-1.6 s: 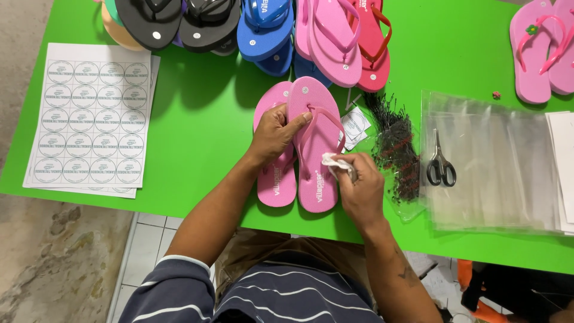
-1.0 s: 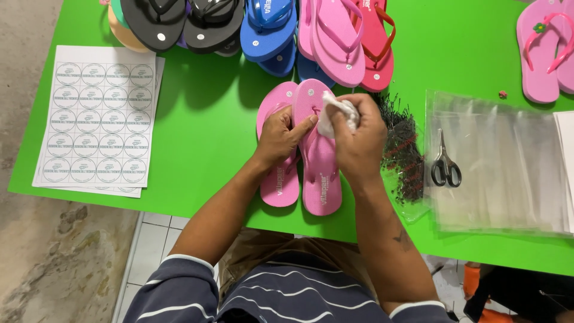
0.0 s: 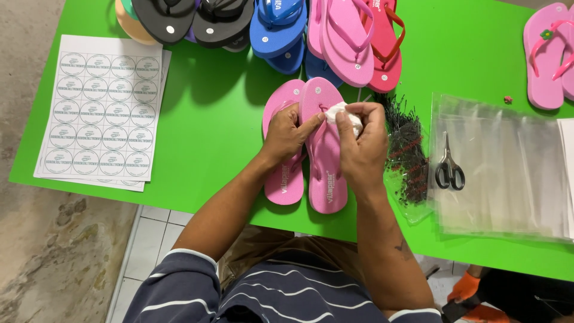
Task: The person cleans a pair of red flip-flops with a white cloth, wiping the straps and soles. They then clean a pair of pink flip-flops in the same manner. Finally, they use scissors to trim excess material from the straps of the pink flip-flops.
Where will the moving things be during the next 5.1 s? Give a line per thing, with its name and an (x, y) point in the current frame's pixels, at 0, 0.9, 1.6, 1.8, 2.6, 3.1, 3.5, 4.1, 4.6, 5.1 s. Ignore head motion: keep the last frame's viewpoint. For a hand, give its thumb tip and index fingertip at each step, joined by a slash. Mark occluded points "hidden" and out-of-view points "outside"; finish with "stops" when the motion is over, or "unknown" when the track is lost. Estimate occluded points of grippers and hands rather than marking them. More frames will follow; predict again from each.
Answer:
crumpled white cloth: (343, 118) (317, 159) hidden hidden (341, 85) (352, 127) (325, 184) (317, 217) (380, 175) (380, 175)
pink flip-flop with white logo (right foot): (325, 145) (325, 141) (321, 145) (323, 145) (330, 148) (325, 144) (327, 147) (326, 148) (327, 144) (359, 208)
left hand: (321, 116)/(316, 120) (315, 116)/(311, 121) (316, 107)/(315, 118) (317, 110)/(316, 119) (318, 115)/(317, 120) (316, 108)/(315, 112) (318, 113)/(316, 118) (322, 112)/(310, 128) (319, 109)/(319, 101) (338, 163)/(341, 152)
right hand: (340, 115)/(345, 108) (312, 159)/(311, 152) (333, 152)/(324, 133) (332, 154)/(325, 137) (347, 97)/(337, 92) (355, 141)/(351, 132) (331, 185)/(327, 181) (329, 219)/(324, 208) (398, 184)/(391, 158) (390, 183)/(385, 182)

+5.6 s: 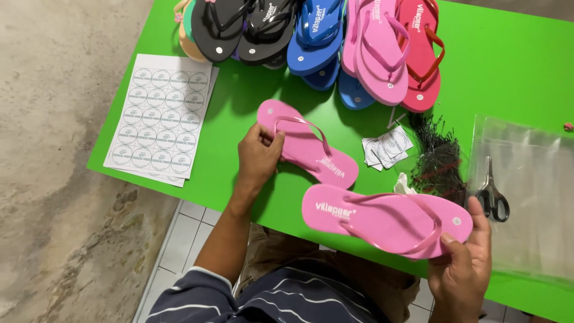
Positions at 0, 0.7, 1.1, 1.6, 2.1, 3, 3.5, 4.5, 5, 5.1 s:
pink flip-flop with white logo (right foot): (387, 221) (356, 161) (333, 163) (326, 162) (321, 165) (427, 148) (483, 55) (470, 56) stops
pink flip-flop with white logo (left foot): (307, 145) (272, 153) (263, 156) (265, 151) (263, 152) (396, 93) (473, 21) (458, 22) stops
pink flip-flop with green flower: outside outside outside outside outside outside outside outside (542, 88) (523, 91)
left hand: (282, 133)/(274, 142) (239, 146)/(224, 139) (241, 147)/(233, 141) (243, 146)/(230, 132) (238, 149)/(223, 129) (304, 171)/(276, 132) (326, 208)/(318, 176) (322, 204)/(323, 195) (322, 199)/(323, 193) (321, 199)/(321, 194)
right hand: (445, 236)/(474, 200) (404, 168)/(435, 141) (381, 172)/(404, 146) (374, 175)/(397, 151) (367, 178)/(388, 153) (467, 194)/(461, 161) (499, 73)/(503, 68) outside unknown

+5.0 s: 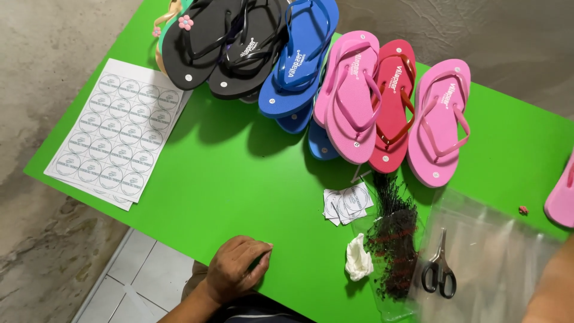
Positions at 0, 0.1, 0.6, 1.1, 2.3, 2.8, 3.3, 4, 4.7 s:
pink flip-flop with green flower: (500, 178) (481, 179) (360, 188) (215, 228) (231, 215) (227, 223) (228, 218) (245, 217) (235, 222)
pink flip-flop with pale pink flower: (560, 147) (543, 144) (425, 126) (279, 213) (292, 223) stops
left hand: (270, 254)/(271, 248) (268, 254)/(269, 249) (259, 264)/(258, 245) (222, 221)/(209, 192) (263, 159)/(250, 147) (250, 153)/(249, 153) (257, 146)/(260, 151) (269, 157)/(277, 166) (268, 164)/(276, 175)

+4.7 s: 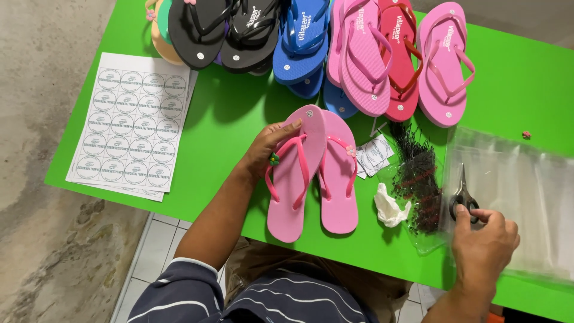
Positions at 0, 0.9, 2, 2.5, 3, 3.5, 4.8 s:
pink flip-flop with green flower: (294, 173) (295, 170) (293, 183) (293, 182) (292, 178) (302, 162) (304, 138)
black-handled scissors: (463, 194) (396, 186) (349, 164) (349, 164) (352, 166) (355, 166) (339, 188)
left hand: (300, 123)/(307, 134) (301, 123)/(298, 128) (313, 140)/(308, 142) (311, 135)/(304, 139) (309, 130)/(304, 133) (292, 112)/(292, 118) (307, 125)/(292, 108)
right hand: (461, 208)/(475, 215) (395, 208)/(422, 193) (368, 175)/(381, 170) (364, 181)/(381, 177) (360, 183)/(381, 167) (334, 186)/(347, 176) (336, 187)/(357, 188)

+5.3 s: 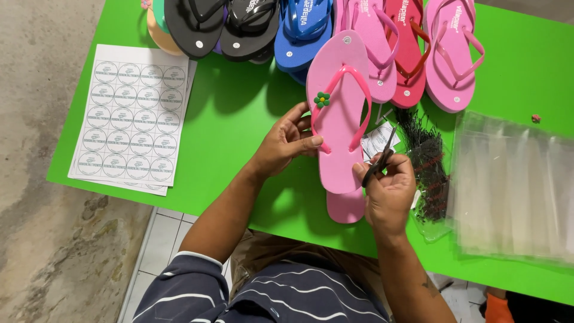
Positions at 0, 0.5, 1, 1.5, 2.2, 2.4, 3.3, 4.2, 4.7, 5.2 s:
pink flip-flop with green flower: (339, 112) (339, 112) (339, 112) (342, 110) (345, 110) (347, 112) (351, 113) (352, 97) (368, 106) (371, 117)
black-handled scissors: (381, 159) (383, 155) (368, 153) (371, 152) (371, 166) (367, 166) (362, 158) (354, 188) (356, 185) (359, 185)
left hand: (322, 140)/(322, 101) (323, 140)/(322, 102) (323, 138)/(320, 106) (325, 148)/(317, 106) (323, 157)/(328, 118) (325, 155)/(331, 122) (325, 158)/(331, 117) (327, 153)/(331, 117) (326, 158)/(338, 124) (327, 161)/(343, 129)
right hand: (358, 163)/(382, 162) (359, 162)/(379, 160) (362, 167)/(384, 163) (356, 164)/(384, 159) (377, 181)/(398, 171) (382, 187)/(397, 175) (404, 152)/(401, 164) (364, 192)/(363, 222) (368, 186)/(364, 219) (364, 192)/(378, 220)

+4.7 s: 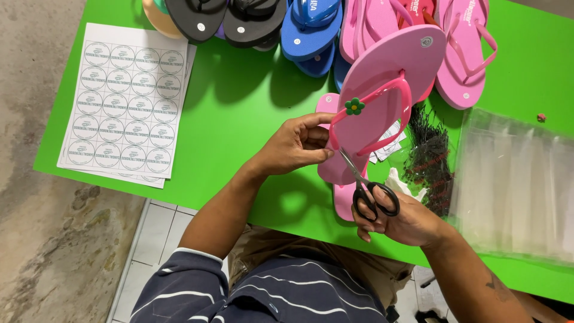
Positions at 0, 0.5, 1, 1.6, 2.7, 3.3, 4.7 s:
pink flip-flop with green flower: (378, 100) (381, 111) (354, 89) (268, 82) (273, 89) (321, 93) (316, 98)
black-handled scissors: (362, 182) (365, 183) (420, 167) (394, 169) (384, 170) (401, 146) (361, 174)
left hand: (332, 153)/(346, 118) (333, 156)/(350, 123) (328, 143)/(335, 108) (251, 95)/(323, 95) (268, 92)/(324, 92) (304, 118)/(320, 104) (338, 128)/(332, 128)
right hand: (375, 184)/(370, 217) (371, 189)/(383, 218) (421, 185)/(400, 193) (387, 184)/(373, 189) (366, 186)/(363, 186) (359, 160)/(383, 150) (360, 199)/(378, 195)

